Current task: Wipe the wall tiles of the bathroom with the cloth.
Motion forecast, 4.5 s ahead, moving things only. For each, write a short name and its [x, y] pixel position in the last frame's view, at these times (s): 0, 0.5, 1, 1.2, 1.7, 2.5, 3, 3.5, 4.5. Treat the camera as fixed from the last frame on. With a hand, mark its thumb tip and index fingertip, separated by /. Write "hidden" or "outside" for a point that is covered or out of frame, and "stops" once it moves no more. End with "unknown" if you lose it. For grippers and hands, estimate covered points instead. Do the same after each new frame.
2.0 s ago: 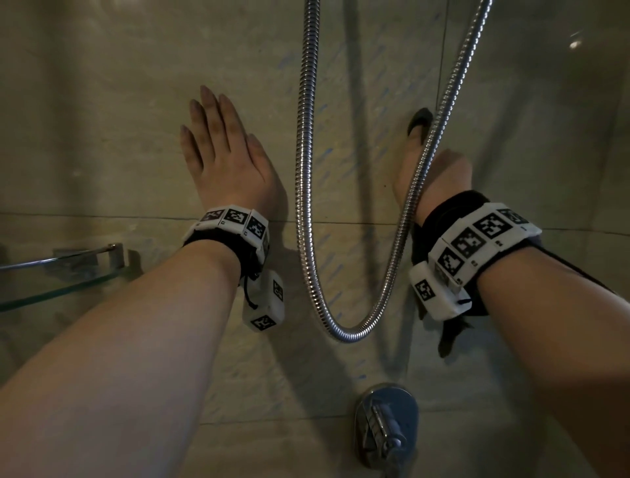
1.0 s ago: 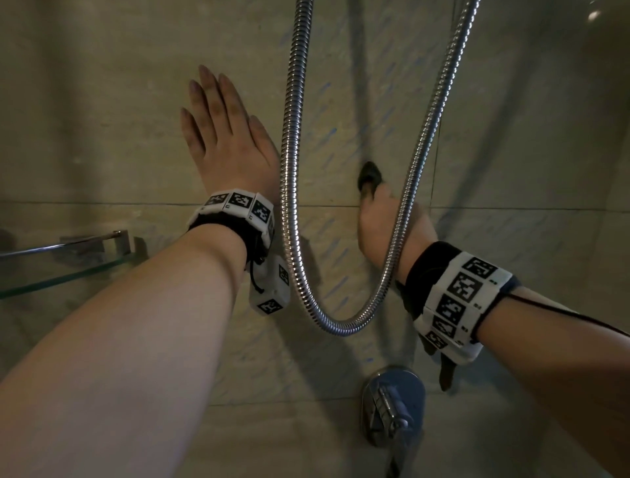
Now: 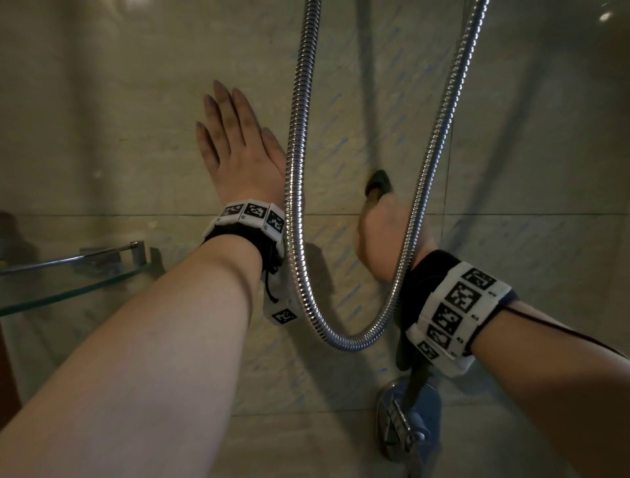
dark green cloth: [408, 350] [427, 323] [408, 312] [397, 329] [405, 337] [387, 348] [401, 327] [389, 344] [391, 331]
chrome shower hose: [348, 344] [361, 340] [351, 338] [339, 339] [350, 341] [323, 344] [343, 344] [328, 347] [339, 343]
left hand: [260, 129]/[231, 94] [262, 134]/[229, 91] [259, 132]/[230, 91] [259, 130]/[230, 93] [261, 131]/[229, 92] [257, 130]/[229, 95] [261, 132]/[229, 92] [256, 130]/[229, 91] [256, 112]/[234, 68]
right hand: [358, 227]/[380, 197] [391, 194]/[389, 153] [401, 177]/[402, 169] [386, 196]/[388, 199] [386, 195]/[390, 154] [336, 215]/[334, 179] [386, 185]/[393, 146] [352, 201]/[349, 162] [353, 205]/[338, 161]

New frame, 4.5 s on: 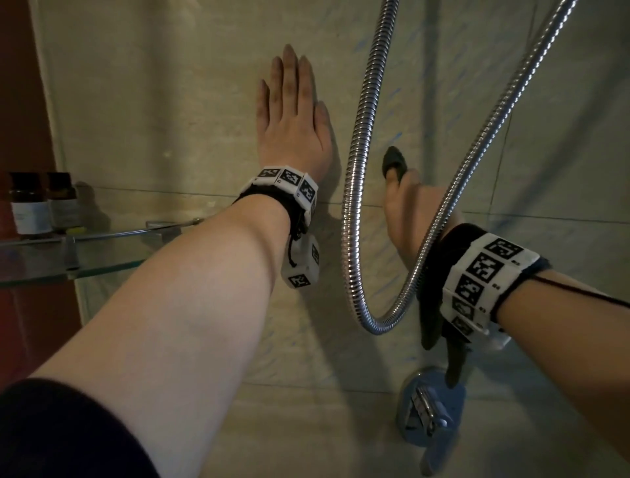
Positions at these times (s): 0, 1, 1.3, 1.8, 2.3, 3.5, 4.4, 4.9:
dark green cloth: [430, 320] [424, 336] [422, 313] [419, 306] [383, 318] [405, 285] [414, 303] [391, 318]
chrome shower hose: [377, 327] [379, 329] [374, 325] [371, 327] [338, 326] [361, 330] [377, 332] [355, 333]
right hand: [402, 198]/[391, 154] [395, 215]/[388, 181] [387, 211]/[365, 177] [410, 173]/[400, 134] [365, 186]/[366, 180] [399, 141]/[400, 101] [411, 164]/[416, 125] [388, 186]/[389, 177]

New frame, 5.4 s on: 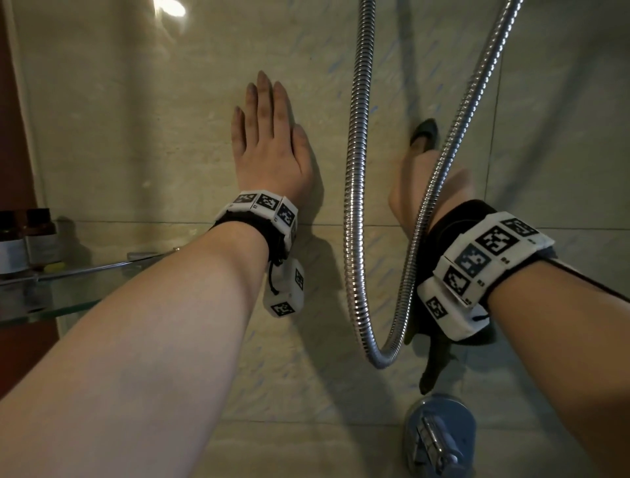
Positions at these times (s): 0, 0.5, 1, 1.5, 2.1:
dark green cloth: [418, 320] [394, 345] [434, 308] [411, 332] [448, 302]
chrome shower hose: [382, 361] [358, 364] [390, 355] [365, 356] [398, 344]
right hand: [410, 171]/[418, 150] [388, 199]/[391, 197] [430, 161]/[445, 111] [403, 193]/[405, 192] [448, 155]/[449, 157]

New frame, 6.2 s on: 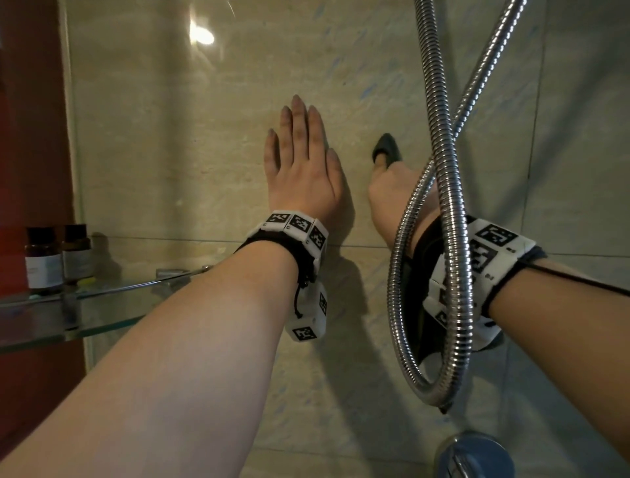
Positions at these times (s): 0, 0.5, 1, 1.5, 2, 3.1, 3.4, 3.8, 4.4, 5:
dark green cloth: hidden hidden [415, 292] [426, 279] [404, 267] [400, 272] [423, 310] [489, 432] outside [382, 293]
chrome shower hose: hidden hidden [435, 399] [448, 399] [426, 395] [428, 393] [462, 397] [484, 378] [379, 359] [432, 359]
left hand: [327, 150]/[306, 105] [327, 150]/[307, 107] [331, 148]/[308, 106] [297, 103]/[286, 78] [294, 84]/[270, 41] [293, 84]/[268, 42] [293, 84]/[269, 43] [298, 92]/[272, 56] [302, 139]/[281, 95] [278, 113]/[269, 61]

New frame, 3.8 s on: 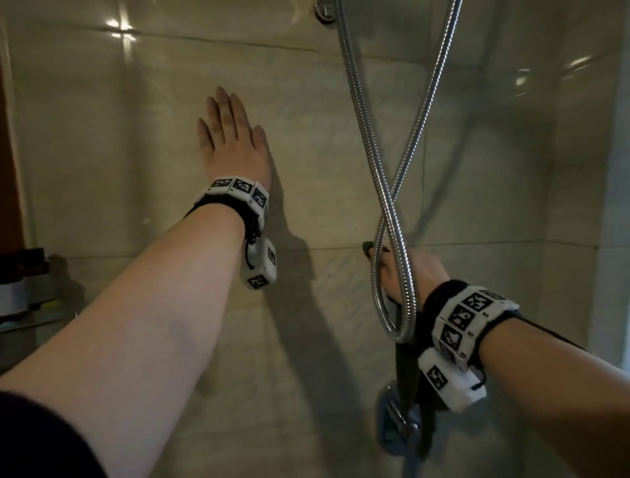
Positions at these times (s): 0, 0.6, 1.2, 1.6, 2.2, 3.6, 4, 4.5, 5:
dark green cloth: [408, 370] [387, 437] [335, 282] [316, 258] [309, 251] [285, 252] [307, 253] [333, 250] [327, 264]
chrome shower hose: [404, 336] [334, 332] [350, 312] [365, 294] stops
left hand: [255, 127]/[230, 95] [261, 166]/[239, 129] [240, 145]/[230, 102] [240, 107]/[222, 66] [238, 109]/[222, 69] [237, 109]/[221, 68] [238, 110]/[222, 69] stops
right hand: [379, 266]/[375, 262] [326, 360]/[330, 364] [298, 192]/[295, 200] [284, 163]/[282, 126] [295, 147]/[278, 107] [282, 160]/[282, 110] [294, 163]/[308, 118] [297, 135]/[287, 84] [292, 140]/[293, 100]

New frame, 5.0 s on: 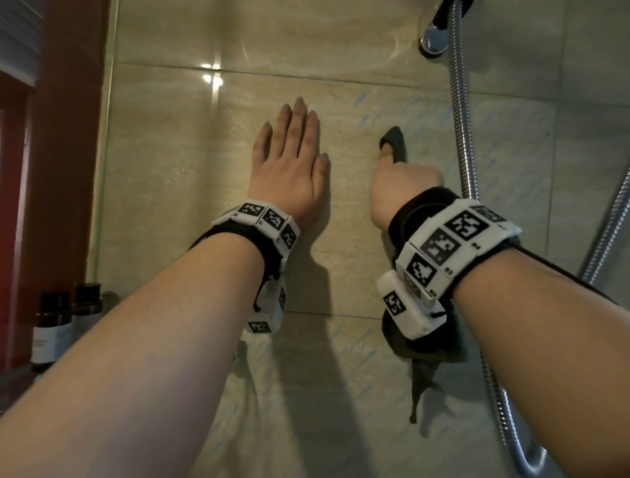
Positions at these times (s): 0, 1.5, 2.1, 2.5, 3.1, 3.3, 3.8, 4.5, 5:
dark green cloth: [408, 343] [390, 318] [406, 307] [390, 313] [405, 326] [400, 298] [388, 303] [396, 282] [354, 342]
right hand: [378, 186]/[383, 140] [366, 171]/[372, 116] [369, 154]/[376, 111] [370, 152]/[390, 115] [359, 170]/[344, 125] [354, 153]/[338, 99] [353, 149]/[367, 107] [386, 146]/[400, 119] [350, 192]/[361, 201]

